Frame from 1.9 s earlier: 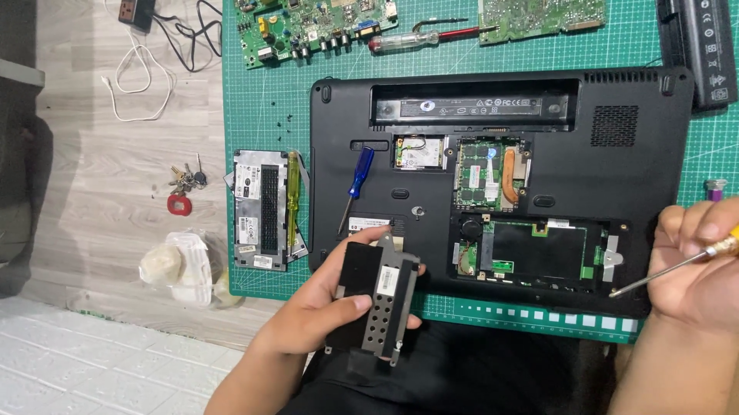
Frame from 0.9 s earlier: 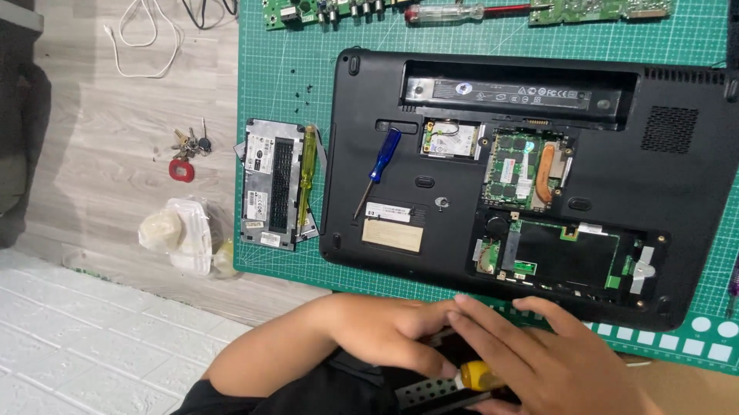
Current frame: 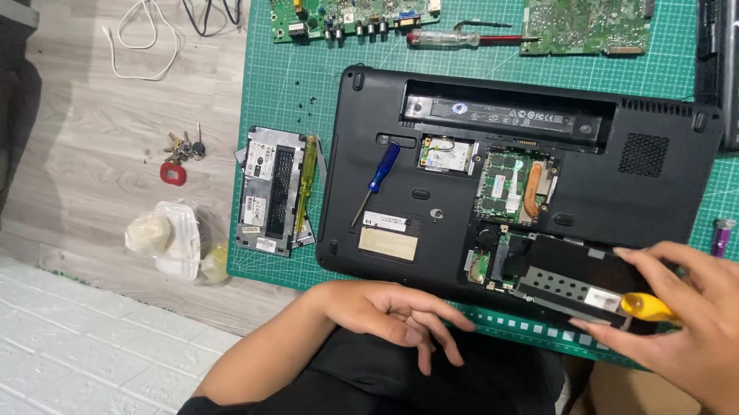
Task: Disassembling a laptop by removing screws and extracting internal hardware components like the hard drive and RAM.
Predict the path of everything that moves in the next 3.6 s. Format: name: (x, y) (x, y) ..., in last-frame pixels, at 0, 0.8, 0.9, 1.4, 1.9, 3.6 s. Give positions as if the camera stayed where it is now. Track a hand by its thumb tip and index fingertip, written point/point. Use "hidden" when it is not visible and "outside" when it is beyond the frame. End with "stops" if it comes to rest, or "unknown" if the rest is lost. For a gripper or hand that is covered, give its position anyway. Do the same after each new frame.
hard drive in metal caddy: (577, 282) (551, 270) (551, 270) (548, 266) (565, 268) (543, 272)
yellow-handled screwdriver: (649, 308) (595, 336) (600, 341) (544, 345) (670, 376) hidden
left hand: (413, 338)/(465, 324) (413, 349)/(463, 334) (411, 350)/(461, 334) (422, 352)/(467, 337) (557, 334)/(597, 312) (370, 236)/(364, 236)
right hand: (600, 328)/(627, 256) (562, 309)/(600, 276) (569, 316)/(614, 282) (533, 312)/(568, 277) (638, 340)/(691, 304) unknown

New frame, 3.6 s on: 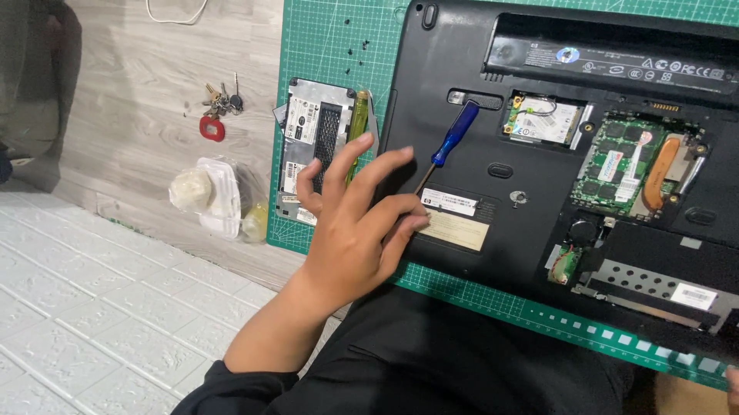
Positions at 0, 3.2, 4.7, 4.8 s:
blue-handled screwdriver: (447, 146) (447, 146) (627, 346) (619, 359)
left hand: (424, 210)/(416, 210) (379, 221)/(380, 217) (463, 306)/(464, 292) (458, 308)/(461, 290)

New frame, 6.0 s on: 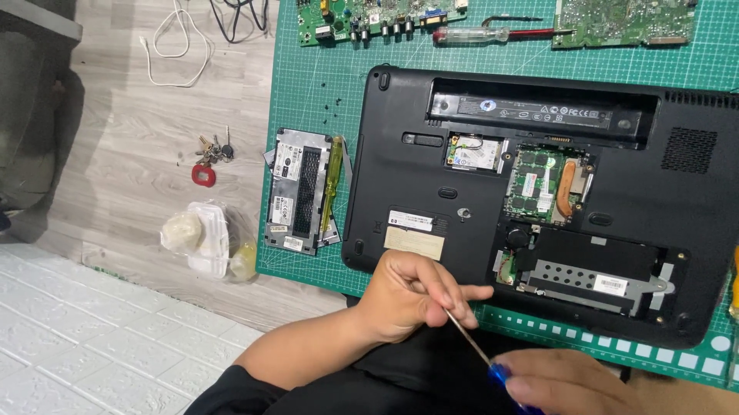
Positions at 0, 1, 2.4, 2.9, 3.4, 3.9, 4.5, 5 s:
blue-handled screwdriver: (499, 373) (666, 309) (599, 267) (594, 270) (592, 273) (581, 260) (574, 242) (590, 246)
left hand: (433, 318)/(437, 305) (500, 334)/(505, 310) (518, 306)/(544, 290) (518, 305)/(543, 289) (512, 310)/(544, 289) (509, 309)/(537, 291) (510, 314)/(532, 295) (497, 317)/(515, 295)
right hand: (535, 413)/(515, 384) (699, 341)/(683, 299) (582, 271)/(609, 253) (571, 273)/(607, 258) (572, 273)/(600, 258) (577, 266)/(603, 255) (583, 251)/(584, 222) (562, 246)/(603, 226)

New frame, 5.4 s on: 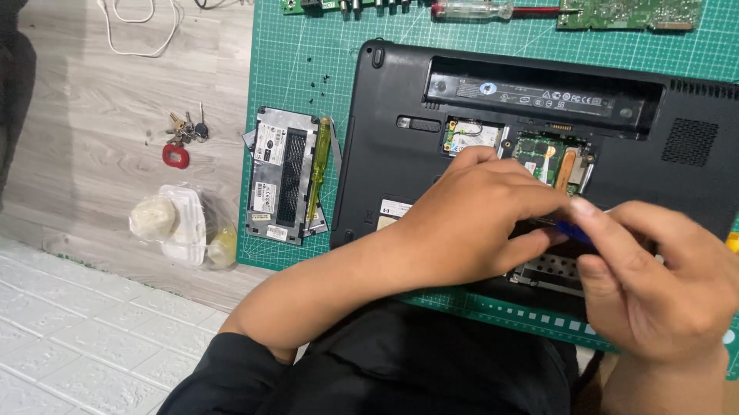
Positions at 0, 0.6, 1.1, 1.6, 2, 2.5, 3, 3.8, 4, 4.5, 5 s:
blue-handled screwdriver: (574, 232) (568, 224) (566, 223) (568, 227) (572, 230) (585, 228) (586, 241) (483, 255) (466, 260) (466, 256) (494, 268)
left hand: (544, 243)/(563, 217) (554, 237)/(574, 216) (554, 239)/(573, 219) (556, 243)/(575, 221) (551, 236)/(573, 223) (552, 237)/(570, 217) (411, 204)/(448, 191) (390, 212)/(419, 192) (378, 210)/(404, 187) (379, 214)/(409, 192) (434, 231)/(442, 220)
right hand: (578, 236)/(582, 206) (582, 237)/(595, 213) (588, 237)/(589, 216) (596, 245)/(606, 229) (612, 242)/(590, 216) (592, 244)/(603, 211) (611, 255)/(654, 242) (490, 278)/(496, 288) (471, 287)/(470, 288) (469, 285)/(470, 287) (509, 290)/(522, 302)

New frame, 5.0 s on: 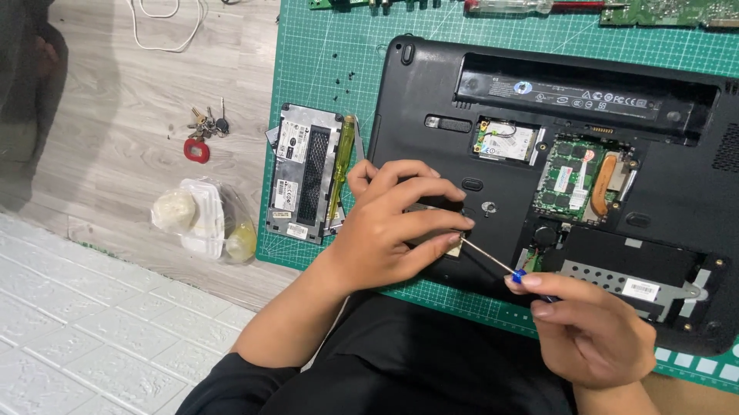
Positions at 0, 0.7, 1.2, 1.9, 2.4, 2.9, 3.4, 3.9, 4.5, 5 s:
blue-handled screwdriver: (518, 277) (520, 276) (572, 302) (559, 293) (560, 297) (566, 303) (571, 311) (559, 307) (536, 312) (539, 313)
tiny screw: (462, 237) (469, 237) (505, 262) (508, 264) (508, 267) (507, 276) (507, 282) (507, 276) stops
left hand: (460, 238)/(469, 227) (459, 239)/(466, 234) (470, 248)/(475, 242) (493, 260)/(498, 253) (497, 261)/(505, 252) (498, 271)/(506, 265) (499, 273)/(498, 271) (500, 269)/(492, 268) stops
right hand: (533, 300)/(548, 314) (533, 302)/(547, 309) (609, 318)/(617, 331) (584, 303)/(597, 309) (591, 308)/(600, 314) (603, 321)/(615, 330) (609, 340)/(619, 342) (591, 323)/(600, 332) (533, 344)/(549, 342) (532, 344)/(549, 341)

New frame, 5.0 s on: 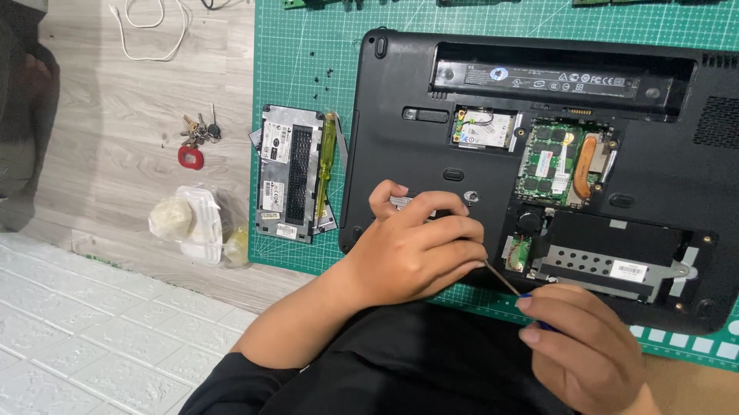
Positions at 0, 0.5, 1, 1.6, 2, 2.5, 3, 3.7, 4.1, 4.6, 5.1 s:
blue-handled screwdriver: (527, 300) (540, 301) outside outside outside outside (723, 305) outside outside outside (738, 302)
tiny screw: (486, 263) (482, 263) (704, 282) (675, 268) (679, 269) (682, 272) (679, 269) (677, 270) (675, 269) (668, 271) (667, 271)
right hand: (522, 332)/(537, 328) (548, 323)/(584, 319) outside outside outside outside outside outside outside outside outside

